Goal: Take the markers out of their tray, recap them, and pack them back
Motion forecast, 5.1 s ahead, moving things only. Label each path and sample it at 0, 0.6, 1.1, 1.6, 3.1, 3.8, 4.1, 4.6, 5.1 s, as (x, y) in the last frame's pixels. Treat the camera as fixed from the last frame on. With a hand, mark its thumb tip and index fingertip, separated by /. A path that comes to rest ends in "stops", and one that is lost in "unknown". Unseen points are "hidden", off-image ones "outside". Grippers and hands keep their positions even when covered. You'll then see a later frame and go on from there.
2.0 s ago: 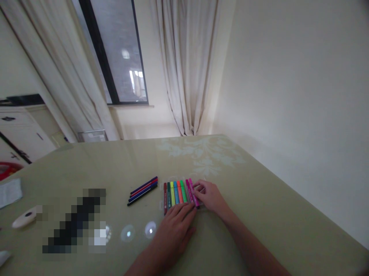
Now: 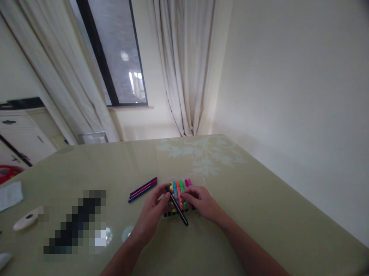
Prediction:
black marker: (178, 208) (190, 194) (196, 195) (195, 195) (192, 198) stops
dark blue marker: (143, 192) (143, 192) (143, 192) (143, 192) (179, 192) (203, 184) (195, 197) stops
left hand: (171, 192)/(172, 185) (178, 202)/(181, 190) (189, 224)/(198, 207) (189, 227)/(198, 209) (172, 193)/(171, 191) (188, 221)/(195, 205) (183, 218)/(191, 203) (182, 218)/(196, 208) (183, 218)/(196, 210)
right hand: (181, 194)/(181, 200) (189, 191)/(190, 188) (194, 190)/(196, 188) (194, 191)/(195, 194) (182, 194)/(180, 196) (201, 177)/(201, 181) (194, 189)/(193, 191) (194, 191)/(194, 192) (194, 193)/(195, 196)

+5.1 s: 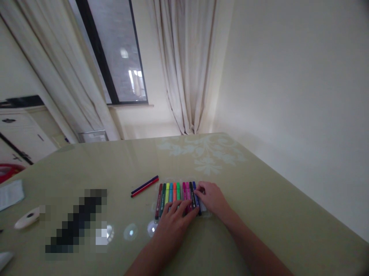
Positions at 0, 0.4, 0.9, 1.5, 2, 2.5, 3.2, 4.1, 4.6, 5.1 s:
clear plastic marker case: (182, 199) (182, 200) (182, 200) (182, 200) (177, 202) stops
red marker: (145, 189) (145, 189) (151, 183) (184, 196) (200, 195) (195, 198) (196, 203) stops
dark purple marker: (145, 184) (145, 184) (145, 184) (145, 184) (145, 184) (145, 184) (146, 184) (184, 197) (186, 199) (199, 192)
left hand: (185, 218)/(198, 209) (163, 193)/(168, 186) (151, 183)/(153, 188) (181, 200)/(184, 197) (186, 217)/(188, 203) (192, 226)/(199, 207) (145, 187)/(148, 181) (183, 199)/(185, 194) (188, 204)/(191, 200) (190, 214)/(192, 201)
right hand: (196, 192)/(196, 195) (196, 189)/(196, 192) (193, 186)/(193, 190) (186, 191)/(185, 190) (196, 184)/(196, 184) (192, 189)/(192, 190) (195, 182)/(195, 187) (186, 190)/(185, 190) (185, 196)/(182, 190) (194, 187)/(193, 185)

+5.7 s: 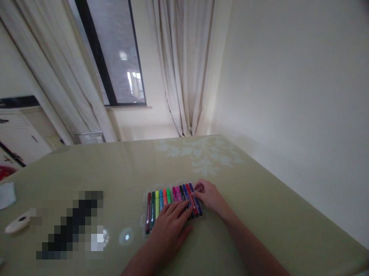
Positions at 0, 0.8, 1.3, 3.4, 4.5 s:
clear plastic marker case: (173, 205) (173, 201) (176, 196) (186, 195) (232, 174)
dark purple marker: (196, 199) (189, 194) hidden hidden hidden
left hand: (188, 224)/(196, 208) (150, 183)/(155, 178) (179, 204)/(176, 183) unknown
right hand: (194, 194)/(195, 190) (194, 179)/(189, 184) (181, 205)/(172, 195) (187, 188)/(185, 179) (223, 173)/(222, 166)

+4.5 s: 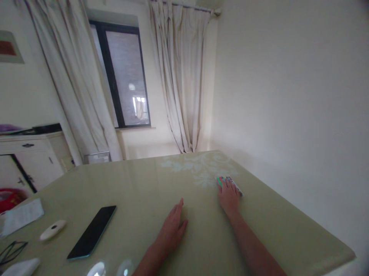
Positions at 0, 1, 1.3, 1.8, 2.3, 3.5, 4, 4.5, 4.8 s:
clear plastic marker case: (229, 186) (229, 186) (229, 186) (229, 186) (229, 186) (189, 199) (181, 197) (183, 200) (185, 197)
left hand: (184, 222)/(183, 202) (186, 224)/(188, 219) (187, 224)/(184, 234) (184, 228)/(182, 243) (183, 229)/(180, 245) (192, 217)/(178, 201) (176, 208)/(177, 200) (180, 213)/(182, 203) (176, 205)/(180, 202)
right hand: (221, 186)/(220, 179) (209, 192)/(216, 202) (213, 192)/(221, 204) (218, 199)/(228, 214) (222, 203)/(232, 218) (195, 192)/(195, 193) (187, 199)/(186, 189) (187, 199)/(184, 198) (195, 191)/(191, 186)

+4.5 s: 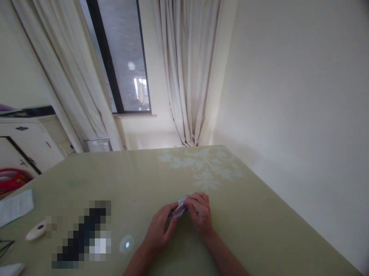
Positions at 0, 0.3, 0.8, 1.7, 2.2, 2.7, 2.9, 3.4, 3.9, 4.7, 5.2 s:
clear plastic marker case: (180, 206) (183, 202) (181, 204) (191, 209) (203, 216) (204, 216) (205, 217) (205, 217) (206, 218) (204, 215) (201, 207)
brown, dark green and yellow markers: hidden hidden hidden (180, 211) (180, 211) (185, 225) (184, 224) (184, 218) (188, 216) (152, 201) (148, 213)
light blue, orange and green markers: hidden hidden hidden (197, 229) (197, 229) (197, 229) (197, 229) (197, 229) (197, 229) (197, 229) (193, 216)
left hand: (177, 218)/(180, 205) (173, 209)/(178, 203) (168, 207)/(174, 206) (167, 203)/(170, 202) (189, 238)/(191, 219) (189, 238)/(189, 215) (188, 236)/(186, 207) (190, 238)/(183, 205) (190, 234)/(184, 203) (169, 210)/(168, 200) (184, 221)/(187, 213)
right hand: (185, 204)/(182, 202) (195, 195)/(191, 188) (193, 196)/(193, 193) (208, 186)/(207, 184) (194, 202)/(186, 198) (186, 200)/(182, 202) (185, 196)/(184, 202) (186, 192)/(186, 197) (195, 189)/(196, 201) (191, 192)/(191, 197) (186, 183)/(187, 188)

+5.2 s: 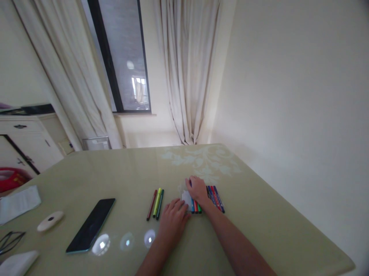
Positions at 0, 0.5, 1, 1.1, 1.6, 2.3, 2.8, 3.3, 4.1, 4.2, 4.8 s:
pink marker: (211, 194) (211, 194) (211, 194) (211, 194) (211, 194) (211, 194) (211, 194) (211, 194) (203, 196) (203, 196) (204, 191)
magenta marker: (199, 186) (199, 186) (199, 186) (199, 186) (199, 186) (199, 186) (199, 186) (199, 186) (201, 197) (201, 197) (203, 195)
light blue, orange and green markers: (196, 205) (196, 200) (180, 198) (177, 198) (165, 197) (163, 193) (160, 201) stops
left hand: (186, 213)/(189, 206) (186, 211)/(187, 202) (181, 220)/(189, 200) (183, 220)/(188, 199) (158, 206)/(160, 194) (163, 197)/(158, 187) (185, 213)/(190, 206) stops
right hand: (187, 179)/(188, 183) (198, 173)/(197, 182) (192, 188)/(189, 197) (190, 190)/(187, 200) (193, 183)/(191, 184) (205, 183)/(200, 179) (197, 184)/(196, 183) (196, 185)/(195, 186) (194, 183)/(195, 185) (194, 183)/(195, 185) (197, 180)/(198, 183)

